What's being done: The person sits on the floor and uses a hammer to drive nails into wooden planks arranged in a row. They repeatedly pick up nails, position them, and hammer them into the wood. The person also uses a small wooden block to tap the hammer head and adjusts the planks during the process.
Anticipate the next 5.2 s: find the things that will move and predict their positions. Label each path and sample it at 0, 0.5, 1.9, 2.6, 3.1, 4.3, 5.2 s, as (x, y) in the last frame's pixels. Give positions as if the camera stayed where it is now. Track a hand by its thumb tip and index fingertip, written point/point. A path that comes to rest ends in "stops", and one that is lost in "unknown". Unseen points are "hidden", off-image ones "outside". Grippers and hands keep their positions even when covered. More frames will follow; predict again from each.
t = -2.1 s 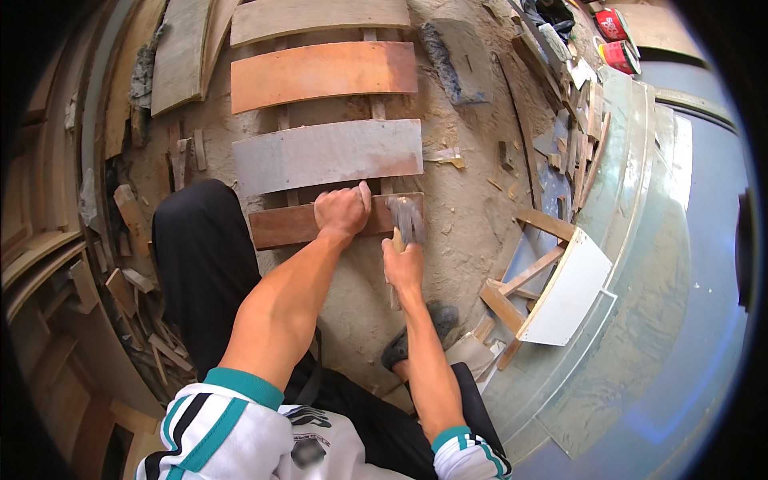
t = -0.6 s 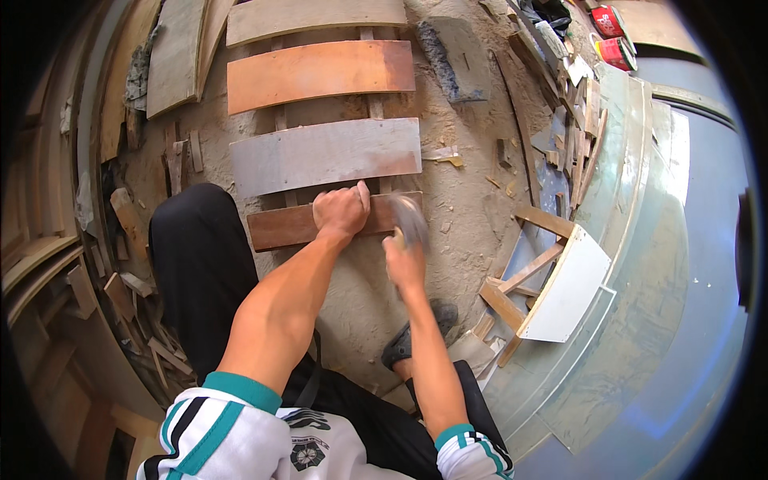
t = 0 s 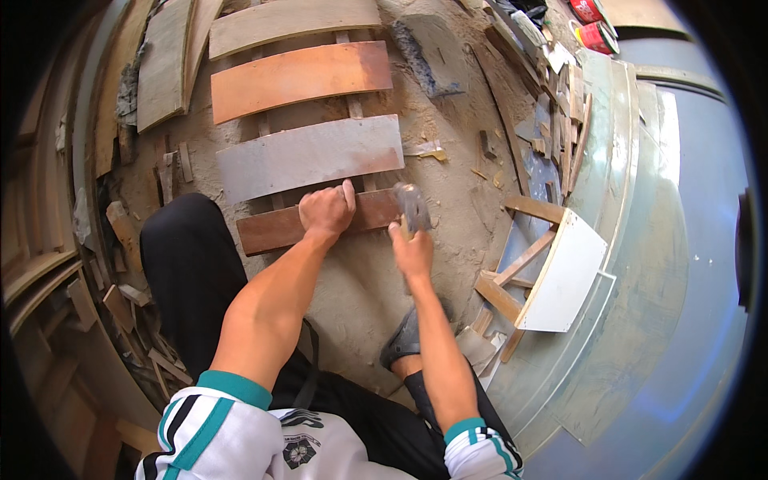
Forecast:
claw hammer with wooden handle: (409, 228) (459, 197) (461, 203) stops
dark reddish-brown plank: (319, 221) (319, 221) (319, 221) (319, 221) (323, 203) (319, 209) (322, 212)
left hand: (346, 184)/(339, 204) (369, 193)/(338, 201) (421, 51)/(407, 49) (284, 164)/(281, 160) (237, 200)/(238, 196) (231, 209)/(232, 203) (230, 211)/(232, 207)
right hand: (394, 226)/(401, 227) (453, 208)/(464, 202) (484, 127)/(501, 128) (439, 183)/(450, 175) (387, 181)/(406, 166) (389, 188)/(390, 177) (392, 189)/(396, 175)

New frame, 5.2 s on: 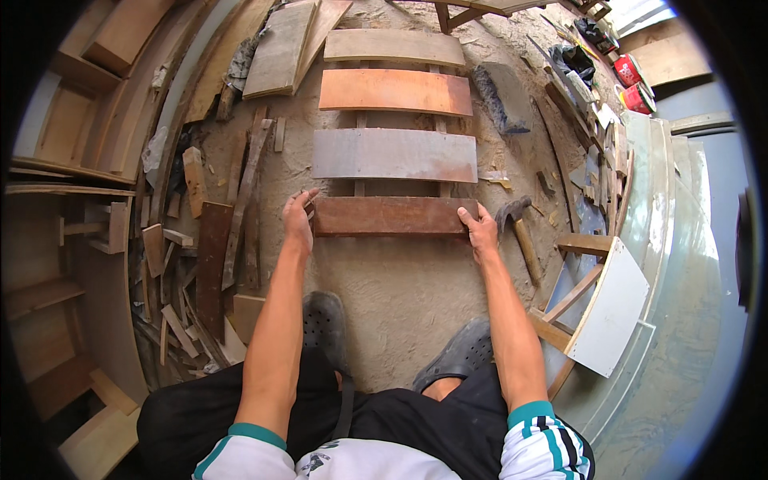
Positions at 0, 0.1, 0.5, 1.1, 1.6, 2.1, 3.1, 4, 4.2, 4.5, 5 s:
claw hammer with wooden handle: (521, 230) (521, 230) (521, 230) (521, 230) (521, 230) (521, 230) (521, 230) (517, 227) (521, 227) (520, 226) (497, 207)
left hand: (306, 192)/(308, 190) (304, 192)/(307, 189) (327, 192)/(328, 188) (334, 196)/(334, 193) (316, 172)/(313, 168) (319, 174)/(316, 171) (317, 173)/(315, 172) (356, 200)/(352, 195) (357, 198)/(353, 194) stops
right hand: (460, 208)/(463, 200) (459, 209)/(464, 202) (418, 226)/(432, 200) (357, 238)/(349, 203) (358, 240)/(349, 206) (359, 241)/(352, 207) (356, 240)/(351, 206) (519, 215)/(535, 212) (517, 230)/(532, 229) (512, 234)/(527, 230) (482, 200)/(488, 206)

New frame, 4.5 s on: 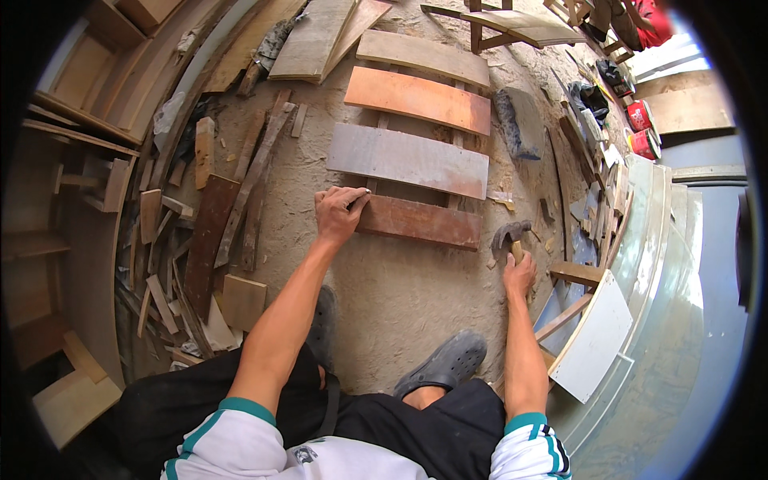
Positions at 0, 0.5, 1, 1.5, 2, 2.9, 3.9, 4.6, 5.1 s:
claw hammer with wooden handle: (516, 248) (501, 226) (392, 207) (395, 212) (402, 207) (399, 217) (401, 222) (422, 225) (412, 219)
left hand: (369, 197)/(366, 192) (369, 199)/(368, 194) (368, 202)/(367, 196) (369, 203)/(368, 196) (364, 199)/(367, 195) (340, 179)/(340, 194) (336, 180)/(337, 196) (371, 211)/(368, 196) (326, 178)/(319, 186)
right hand: (508, 255)/(522, 254) (488, 217)/(491, 225) (377, 217)/(388, 218) (382, 220)/(392, 221) (389, 210)/(398, 220) (388, 229)/(396, 230) (385, 228)/(392, 226) (412, 226)/(419, 230) (397, 223)/(403, 225)

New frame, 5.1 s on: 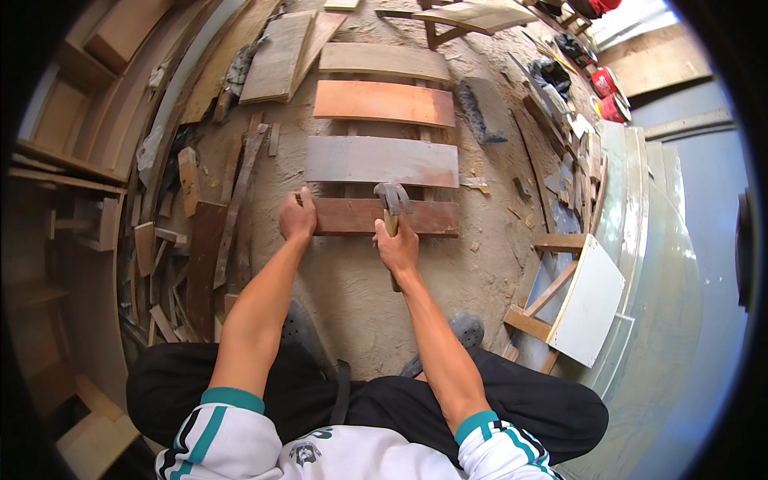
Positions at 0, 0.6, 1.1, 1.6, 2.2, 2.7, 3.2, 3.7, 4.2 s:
claw hammer with wooden handle: (391, 216) (386, 209) (377, 216) (396, 223) (388, 205) (379, 219) (389, 215) (381, 219) (373, 223)
left hand: (306, 190)/(301, 198) (318, 190)/(315, 206) stops
right hand: (378, 221)/(384, 223) (363, 214)/(372, 212) (365, 226)/(376, 236) (365, 219)/(369, 225) (366, 208)/(374, 221) (371, 235)/(376, 239) (366, 216)/(369, 218) (373, 240)/(378, 251) (372, 245)/(377, 254)

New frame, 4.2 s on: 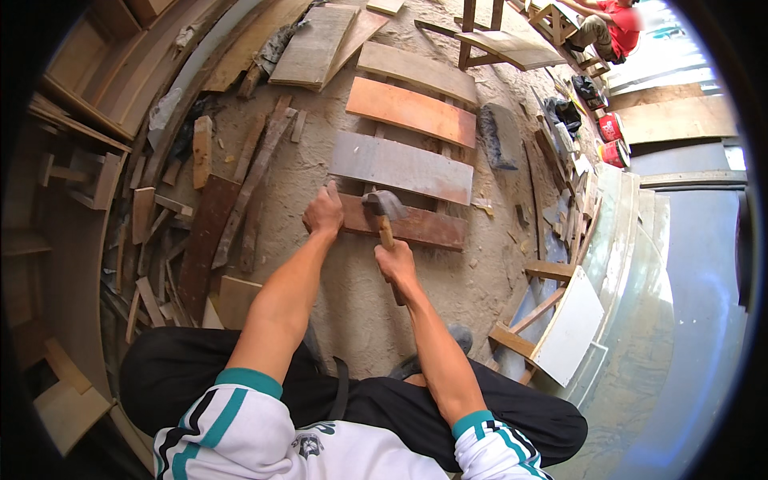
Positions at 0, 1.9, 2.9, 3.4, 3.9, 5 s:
claw hammer with wooden handle: (384, 226) (481, 174) (510, 252) (513, 260) (530, 237) (502, 252)
left hand: (333, 182)/(327, 196) (481, 120)/(472, 123) (558, 203)/(550, 228) (549, 207)/(540, 229) (547, 240)/(539, 192) (523, 275)/(503, 250)
right hand: (380, 247)/(383, 257) (461, 194)/(465, 199) (496, 239)/(498, 239) (492, 237)/(494, 237) (499, 223)/(499, 212) (478, 248)/(484, 240)

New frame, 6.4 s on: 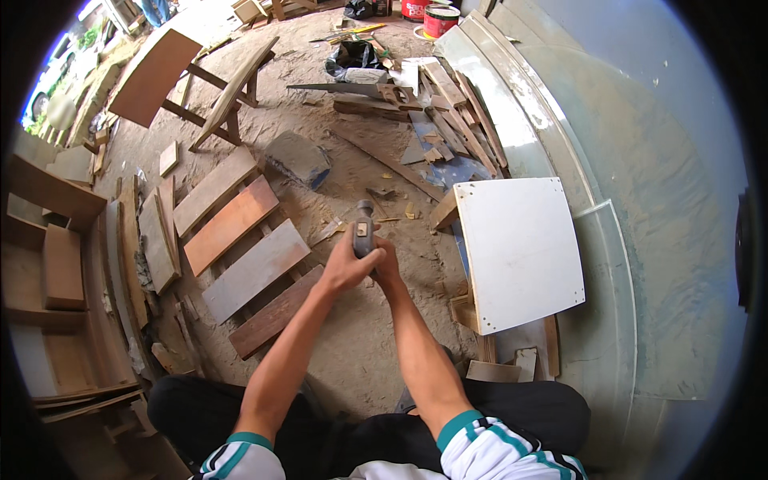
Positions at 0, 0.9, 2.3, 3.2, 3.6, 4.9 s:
claw hammer with wooden handle: (364, 235) (377, 244) (338, 231) (318, 234) (329, 225) (328, 238)
left hand: (380, 250)/(370, 225) (382, 262)/(353, 227) (347, 237)/(347, 233) (308, 209)/(316, 213) (320, 197)/(332, 206) (320, 233)/(339, 236)
right hand: (356, 247)/(354, 245) (361, 249)/(363, 248) (352, 258)/(357, 249) (427, 194)/(430, 190) (394, 192)/(397, 189) (452, 166)/(459, 158)

